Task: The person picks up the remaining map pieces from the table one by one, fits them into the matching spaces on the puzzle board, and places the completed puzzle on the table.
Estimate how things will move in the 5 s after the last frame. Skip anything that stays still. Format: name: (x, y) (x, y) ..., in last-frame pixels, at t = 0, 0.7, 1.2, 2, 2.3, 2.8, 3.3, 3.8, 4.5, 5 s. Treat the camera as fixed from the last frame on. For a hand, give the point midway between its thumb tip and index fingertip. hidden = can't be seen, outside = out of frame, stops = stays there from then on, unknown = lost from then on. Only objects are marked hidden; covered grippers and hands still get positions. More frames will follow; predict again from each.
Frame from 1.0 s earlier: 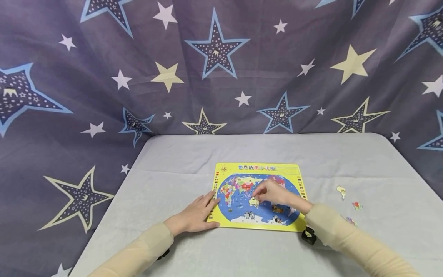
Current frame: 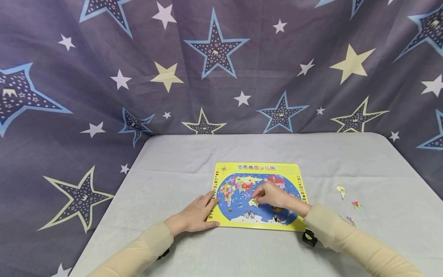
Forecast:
right hand: (249, 199) (248, 202) (248, 203) (265, 196) (270, 193) (282, 189) (294, 185) (310, 182) (324, 180) (329, 183)

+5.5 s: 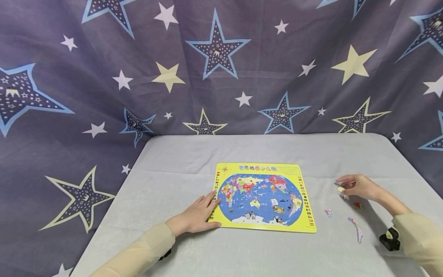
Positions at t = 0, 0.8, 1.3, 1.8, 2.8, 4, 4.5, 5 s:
pale yellow South America puzzle piece: (341, 190) (342, 191) (342, 190) (342, 190) (334, 188) (307, 193) (301, 196) (299, 198)
right hand: (332, 187) (334, 189) (333, 191) (332, 191) (328, 182) (301, 189) (295, 191) (293, 194)

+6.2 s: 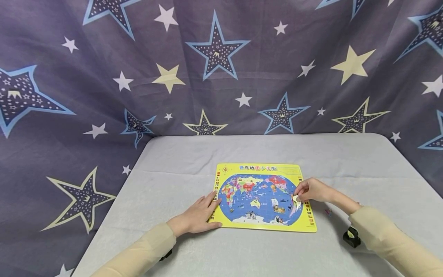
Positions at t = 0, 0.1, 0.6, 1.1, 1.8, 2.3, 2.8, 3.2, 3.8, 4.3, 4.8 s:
right hand: (291, 197) (291, 197) (290, 198) (290, 198) (290, 200) (291, 200) (292, 201) (291, 202) (293, 201) (309, 196) (319, 204)

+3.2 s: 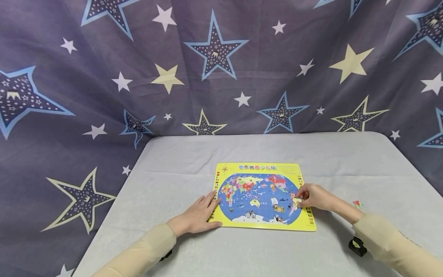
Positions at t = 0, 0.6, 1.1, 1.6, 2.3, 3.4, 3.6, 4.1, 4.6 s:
right hand: (291, 201) (292, 200) (309, 195) (318, 203) (319, 211) (319, 213) stops

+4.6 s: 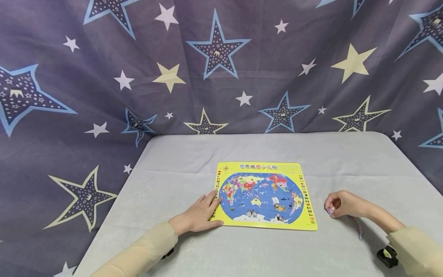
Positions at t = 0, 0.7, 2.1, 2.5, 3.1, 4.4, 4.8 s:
small pink and purple puzzle piece: (331, 210) (326, 207) (277, 195) (267, 195) (254, 197) (233, 198) (232, 199)
right hand: (323, 213) (319, 205) (273, 193) (264, 193) (249, 194) (228, 197) (227, 198)

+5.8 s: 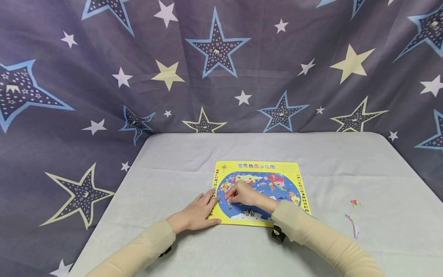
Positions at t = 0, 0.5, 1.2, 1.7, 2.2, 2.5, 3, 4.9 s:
right hand: (224, 199) (223, 200) (225, 199) (233, 199) (247, 195) (258, 193) (278, 190) (347, 201)

